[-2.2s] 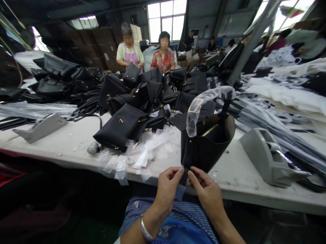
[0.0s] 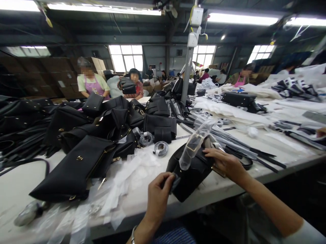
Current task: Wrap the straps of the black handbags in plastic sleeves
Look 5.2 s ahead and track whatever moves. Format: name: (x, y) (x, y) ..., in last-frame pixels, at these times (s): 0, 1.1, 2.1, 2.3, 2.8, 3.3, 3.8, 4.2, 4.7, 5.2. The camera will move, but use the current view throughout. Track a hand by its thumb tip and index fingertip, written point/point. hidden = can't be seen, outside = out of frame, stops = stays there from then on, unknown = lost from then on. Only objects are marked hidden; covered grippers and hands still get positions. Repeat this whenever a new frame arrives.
black handbag with gold buckle: (193, 166) (189, 160) (185, 161) (185, 162) (185, 163) (184, 166) (184, 166) (185, 164) stops
clear plastic sleeve: (174, 182) (165, 188) (169, 179) (169, 181) (168, 181) (168, 182) (168, 181) (168, 182) (164, 186) (169, 187)
left hand: (173, 175)/(174, 177) (171, 166)/(173, 170) (168, 188)/(172, 178) (168, 191)/(173, 183) (170, 185)/(171, 188) (170, 187)/(171, 184) (169, 188)/(170, 185) (168, 188)/(169, 181) (167, 189)/(168, 183) (167, 186)/(171, 199)
right hand: (214, 158)/(204, 156) (172, 176)/(171, 189) (171, 176)/(171, 190) (171, 177)/(174, 192) (183, 180)/(183, 193) (228, 148)/(227, 154) (238, 165)/(238, 165) (212, 187)/(212, 187) (168, 179)/(169, 186) (170, 185)/(167, 183)

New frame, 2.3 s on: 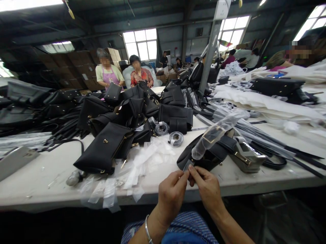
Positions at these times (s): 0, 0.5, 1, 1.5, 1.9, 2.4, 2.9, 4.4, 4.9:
black handbag with gold buckle: (205, 153) (204, 154) (203, 157) (203, 157) (204, 155) (201, 153) (203, 155) (217, 160) (201, 158)
clear plastic sleeve: (186, 169) (185, 169) (185, 170) (184, 169) (185, 170) (180, 173) (186, 174) (219, 207) hidden
left hand: (185, 178)/(190, 171) (187, 173)/(187, 176) (187, 175)/(187, 173) (186, 175)/(186, 173) (185, 175)/(185, 169) (184, 176)/(185, 171) (184, 174)/(187, 185) (183, 173)/(188, 176) (181, 171)/(181, 165)
right hand: (189, 166)/(191, 180) (202, 170)/(200, 182) (257, 143)/(254, 150) (269, 163)/(267, 163) (232, 181)/(231, 181) (185, 168)/(185, 174) (187, 173)/(183, 171) (222, 78)/(211, 94) (213, 94)/(215, 92)

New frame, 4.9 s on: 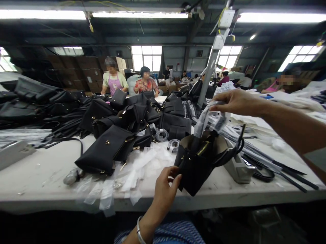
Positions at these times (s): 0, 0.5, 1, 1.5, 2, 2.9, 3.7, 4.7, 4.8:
black handbag with gold buckle: (200, 163) (196, 163) (197, 159) (197, 159) (197, 159) (194, 156) (193, 155) (193, 152) (193, 151)
clear plastic sleeve: hidden hidden hidden hidden (152, 157) (153, 200) (160, 204) (173, 173) (173, 173)
left hand: (181, 175)/(180, 169) (181, 180)/(180, 179) (165, 164)/(166, 167) (149, 156)/(149, 155) (154, 152)/(151, 149) (157, 200)/(157, 190) (168, 181)/(167, 179) (173, 170)/(174, 171) (172, 168)/(174, 171)
right hand: (211, 109)/(212, 108) (225, 160)/(221, 154) (182, 181)/(180, 185) (182, 181)/(180, 187) (181, 181)/(179, 184) (181, 172)/(179, 170) (180, 170)/(175, 174) (177, 166)/(177, 169) (177, 166)/(177, 170)

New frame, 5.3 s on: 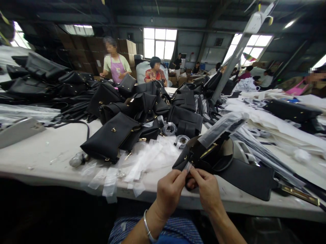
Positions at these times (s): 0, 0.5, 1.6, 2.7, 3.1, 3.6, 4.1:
black handbag with gold buckle: (206, 155) (206, 157) (208, 160) (205, 162) (203, 164) (204, 160) (206, 159)
clear plastic sleeve: (187, 170) (184, 179) (186, 171) (186, 174) (185, 175) (183, 177) (186, 177)
left hand: (184, 177)/(189, 170) (176, 188)/(181, 184) (192, 178)/(182, 175) (186, 177)/(182, 177) (185, 178)/(183, 174) (184, 180)/(185, 175) (185, 177)/(185, 187)
right hand: (189, 166)/(186, 176) (188, 168)/(187, 180) (265, 165)/(267, 171) (269, 192)/(275, 194) (257, 196)/(258, 198) (186, 172)/(187, 181) (189, 179)/(185, 179)

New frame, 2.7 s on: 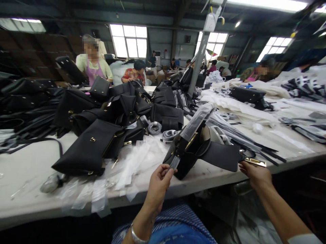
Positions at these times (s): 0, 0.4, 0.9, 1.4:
left hand: (174, 168)/(171, 169) (173, 169)/(172, 166) (173, 171)/(174, 166) (173, 168)/(175, 177)
right hand: (240, 162)/(244, 162) (232, 167)/(233, 168) (174, 164)/(176, 171) (178, 169)/(174, 170)

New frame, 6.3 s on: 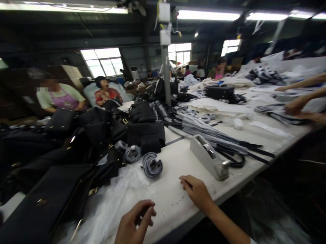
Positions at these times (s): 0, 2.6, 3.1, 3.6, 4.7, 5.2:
coiled strap in plastic: (152, 165) (168, 160) (188, 170) hidden hidden hidden
coiled strap in plastic: (132, 154) (132, 154) (132, 154) (132, 154) (156, 155) (172, 178)
right hand: (182, 180)/(178, 179) (168, 168)/(174, 150) (201, 175)/(187, 157) (174, 106)/(173, 105) (157, 174)/(155, 158) (176, 183)/(176, 186)

